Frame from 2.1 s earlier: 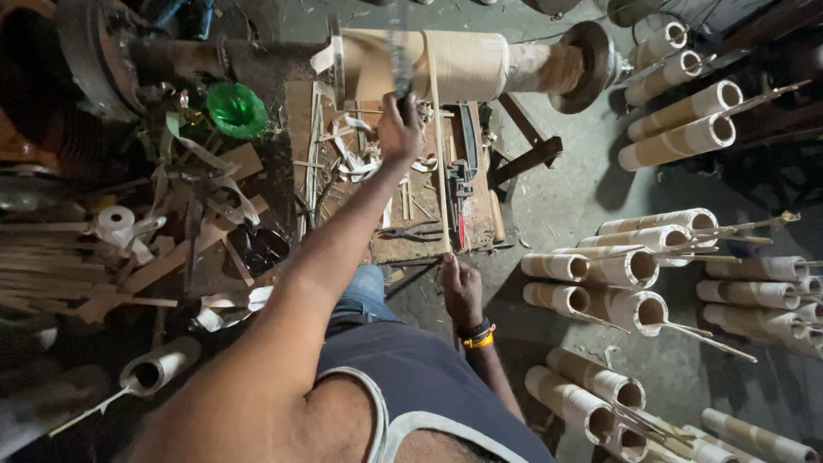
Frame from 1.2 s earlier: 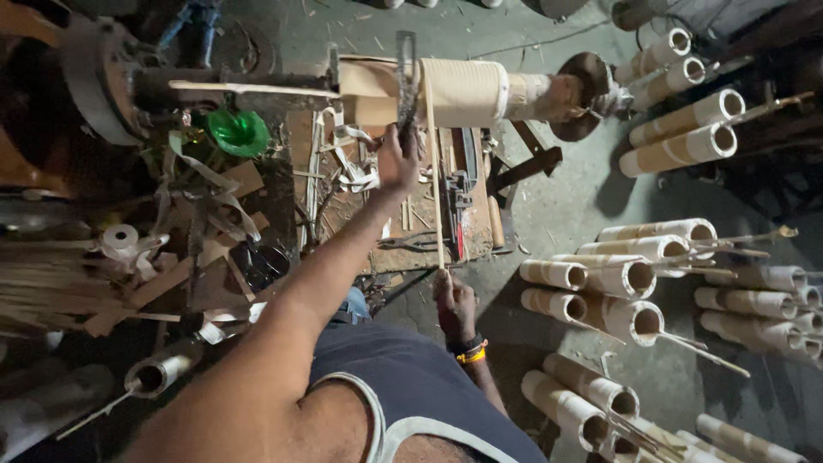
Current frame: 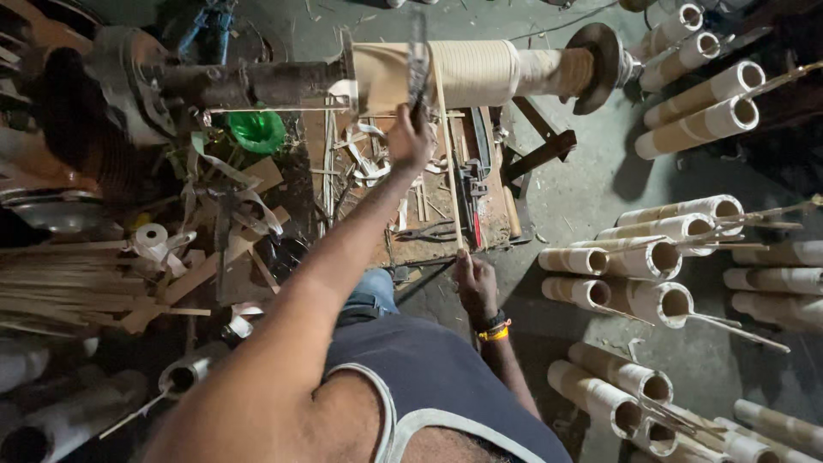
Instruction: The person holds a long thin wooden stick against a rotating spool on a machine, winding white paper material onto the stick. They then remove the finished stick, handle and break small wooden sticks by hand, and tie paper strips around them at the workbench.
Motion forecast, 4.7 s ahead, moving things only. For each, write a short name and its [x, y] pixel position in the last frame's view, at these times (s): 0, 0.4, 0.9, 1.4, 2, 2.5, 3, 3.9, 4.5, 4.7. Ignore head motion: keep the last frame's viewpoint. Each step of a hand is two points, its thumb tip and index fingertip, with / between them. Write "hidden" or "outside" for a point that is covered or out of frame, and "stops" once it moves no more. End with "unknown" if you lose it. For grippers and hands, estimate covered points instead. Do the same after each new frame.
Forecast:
flat metal bar tool: [418, 67] [422, 69] [419, 57] [403, 67] [411, 59] [400, 63] [390, 68] [376, 60] [388, 58] [395, 55]
long thin pale strip: [449, 157] [448, 158] [447, 158] [446, 154] [443, 165] [435, 152] [432, 178] [425, 168] [425, 164] [425, 152]
left hand: [425, 102]/[421, 105] [436, 102]/[424, 96] [429, 92]/[423, 94] [420, 94]/[411, 95] [420, 91]/[412, 90] [415, 85]/[400, 86] [410, 96]/[403, 92] [400, 89]/[397, 87] [404, 85]/[398, 90] [408, 86]/[406, 89]
right hand: [465, 252]/[459, 279] [464, 261]/[459, 289] [465, 263]/[461, 291] [447, 258]/[446, 256] [464, 284]/[462, 299] [455, 245]/[446, 269] [452, 304]/[447, 325] [440, 287]/[436, 307] [442, 278]/[436, 305] [442, 251]/[434, 277]

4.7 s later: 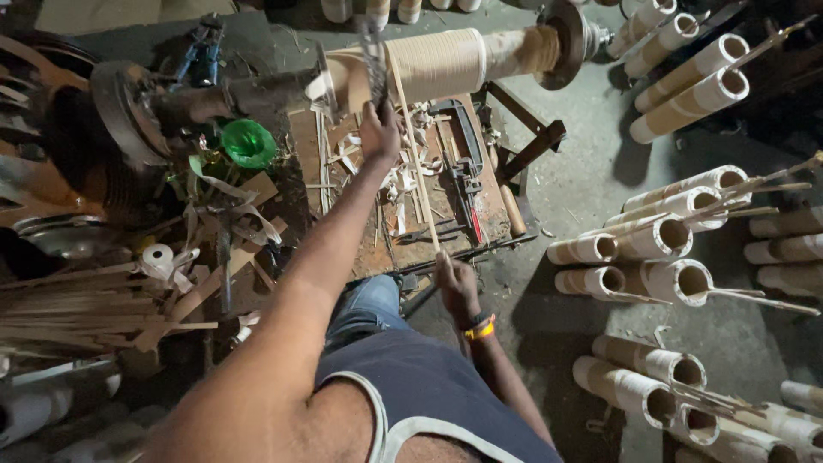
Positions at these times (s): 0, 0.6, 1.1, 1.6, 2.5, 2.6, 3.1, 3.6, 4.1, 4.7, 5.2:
long thin pale strip: [414, 154] [423, 171] [415, 147] [418, 173] [432, 174] [433, 174] [417, 148] [419, 171] [407, 142] [412, 175] [408, 144]
left hand: [390, 93]/[389, 97] [402, 107]/[391, 103] [395, 97]/[395, 106] [387, 102]/[384, 107] [398, 92]/[399, 99] [388, 99]/[372, 98] [390, 92]/[385, 94] [392, 100]/[390, 102] [373, 83]/[367, 86] [389, 103]/[383, 100] [391, 99]/[384, 100]
right hand: [442, 249]/[437, 275] [456, 288]/[455, 314] [437, 227]/[436, 258] [452, 288]/[444, 303] [467, 282]/[459, 287] [467, 282]/[459, 295] [444, 242]/[442, 267] [451, 284]/[447, 306] [428, 221]/[427, 249] [442, 292]/[442, 316] [432, 230]/[428, 257]

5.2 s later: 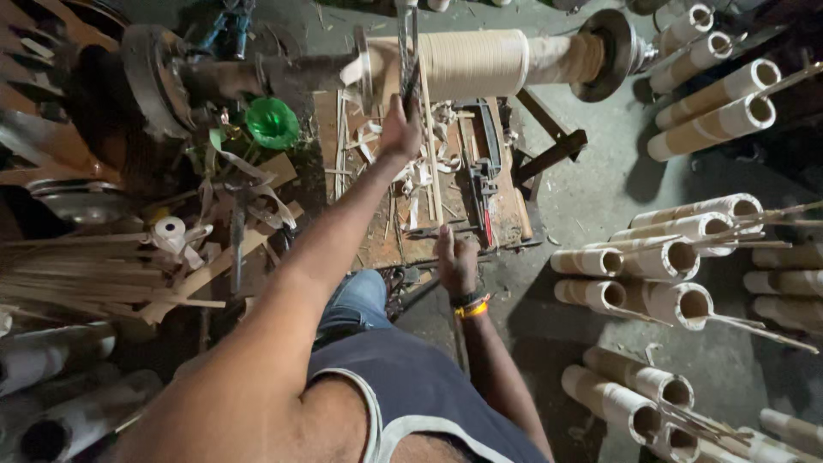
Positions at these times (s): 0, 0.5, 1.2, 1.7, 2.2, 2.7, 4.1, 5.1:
flat metal bar tool: [409, 62] [414, 67] [419, 70] [420, 73] [415, 77] [410, 77] stops
long thin pale strip: [431, 139] [443, 182] [441, 167] [433, 154] [431, 172] [425, 153] [424, 167] [422, 161]
left hand: [419, 91]/[410, 91] [422, 101]/[414, 97] [413, 89]/[419, 105] [419, 98]/[406, 99] [413, 99]/[417, 122] [416, 98]/[399, 88] [405, 91]/[407, 111] [402, 102]/[391, 103]
right hand: [445, 229]/[437, 255] [466, 314]/[458, 336] [460, 287]/[453, 306] [450, 261]/[443, 284] [452, 292]/[443, 312] [442, 255]/[435, 280] [443, 279]/[433, 298] [440, 276]/[434, 299]

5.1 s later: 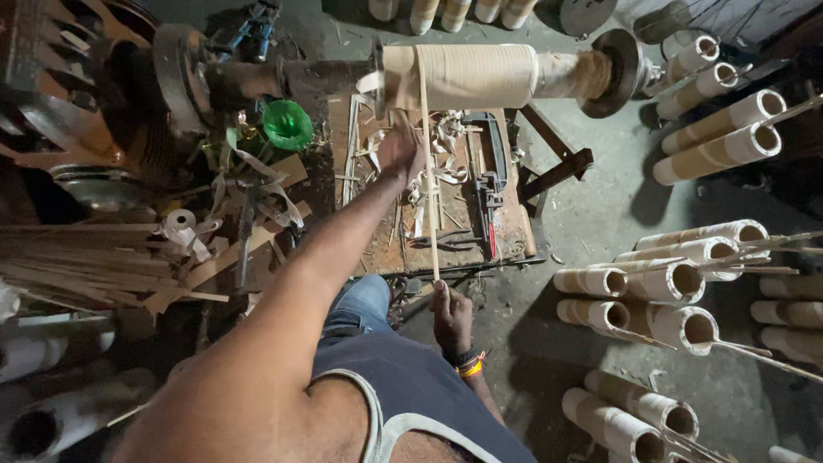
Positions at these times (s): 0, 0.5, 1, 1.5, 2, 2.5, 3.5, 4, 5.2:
flat metal bar tool: [419, 87] [409, 96] [403, 107] [415, 86] [425, 93] [426, 90] [399, 92] [416, 96] [420, 87]
long thin pale strip: [430, 170] [420, 179] [412, 174] [426, 169] [436, 166] [434, 162] stops
left hand: [413, 113]/[402, 114] [407, 122]/[405, 130] [397, 140]/[394, 144] [409, 124]/[411, 138] [420, 119]/[424, 134] [420, 119]/[427, 149] [421, 133]/[411, 134] [428, 131]/[411, 131] [409, 131]/[412, 140]
right hand: [443, 284]/[435, 307] [435, 291]/[425, 312] [425, 273]/[418, 293] [438, 275]/[430, 294] [447, 270]/[439, 287] [445, 259]/[439, 284] [442, 256]/[436, 281] stops

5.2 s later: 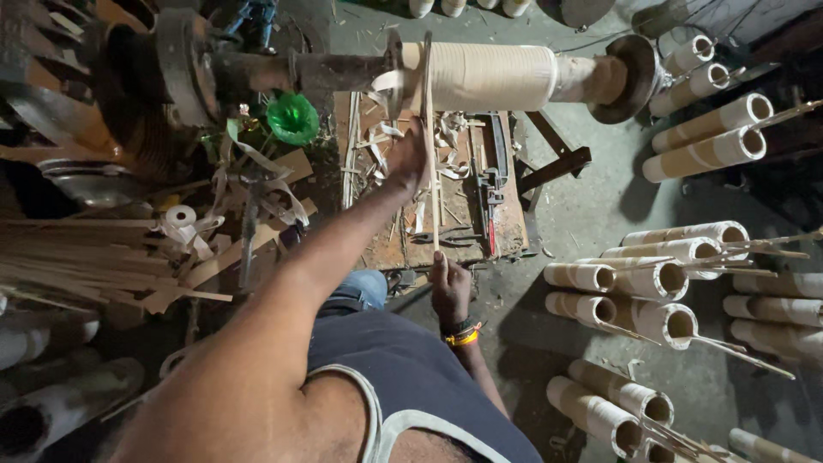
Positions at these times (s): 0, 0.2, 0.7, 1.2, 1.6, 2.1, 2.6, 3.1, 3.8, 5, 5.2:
flat metal bar tool: [426, 80] [421, 87] [423, 86] [416, 83] [417, 85] [415, 79] [397, 86] [414, 90] [417, 111] [379, 103] [383, 101]
long thin pale strip: [432, 157] [432, 157] [431, 161] [425, 160] [426, 160] [426, 162] [422, 168] [421, 168] [429, 179] [406, 169] [406, 164]
left hand: [413, 124]/[415, 134] [412, 115]/[421, 143] [417, 122]/[404, 119] [397, 150]/[405, 132] [417, 113]/[422, 139] [413, 113]/[411, 131] [407, 117]/[401, 112] [409, 117]/[417, 143] [421, 159]/[405, 141] [392, 151]/[389, 169] [392, 144]/[389, 160]
right hand: [440, 254]/[433, 277] [440, 254]/[434, 277] [439, 259]/[433, 282] [434, 266]/[428, 290] [435, 271]/[428, 293] [437, 279]/[430, 303] [432, 282]/[426, 305] [434, 287]/[427, 309] [438, 280]/[431, 303] [418, 271]/[410, 290] [416, 263]/[411, 285]

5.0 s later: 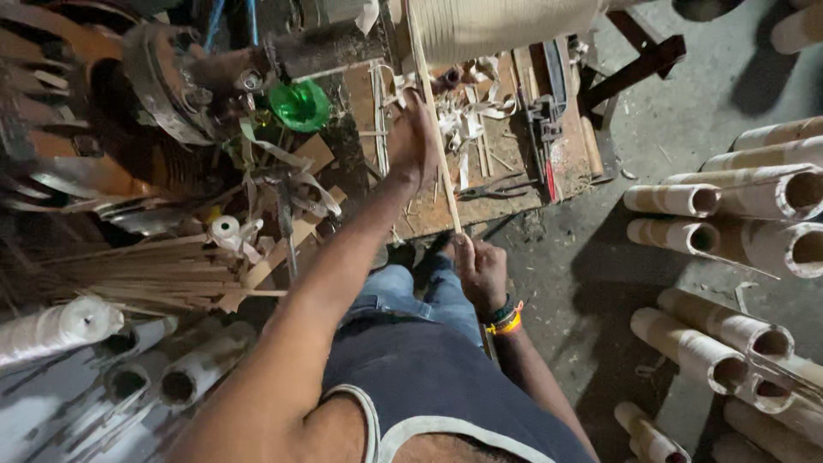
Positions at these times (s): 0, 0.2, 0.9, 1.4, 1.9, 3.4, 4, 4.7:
flat metal bar tool: [396, 49] [399, 46] [417, 51] [414, 51] [409, 53] [419, 71] [423, 69] [406, 77]
long thin pale strip: [436, 126] [435, 120] [437, 119] [436, 111] [435, 104] [435, 109] [438, 105] [435, 95]
left hand: [420, 103]/[421, 123] [417, 97]/[419, 114] [411, 89]/[425, 111] [423, 110]/[409, 96] [430, 112]/[410, 95] [433, 129]/[425, 127] [433, 117]/[428, 117] [429, 121]/[410, 102]
right hand: [464, 238]/[459, 256] [461, 229]/[459, 251] [464, 224]/[456, 240] [460, 211]/[455, 238] [459, 204]/[455, 230] [459, 202]/[459, 227] [460, 196]/[461, 220] [453, 175]/[457, 200]

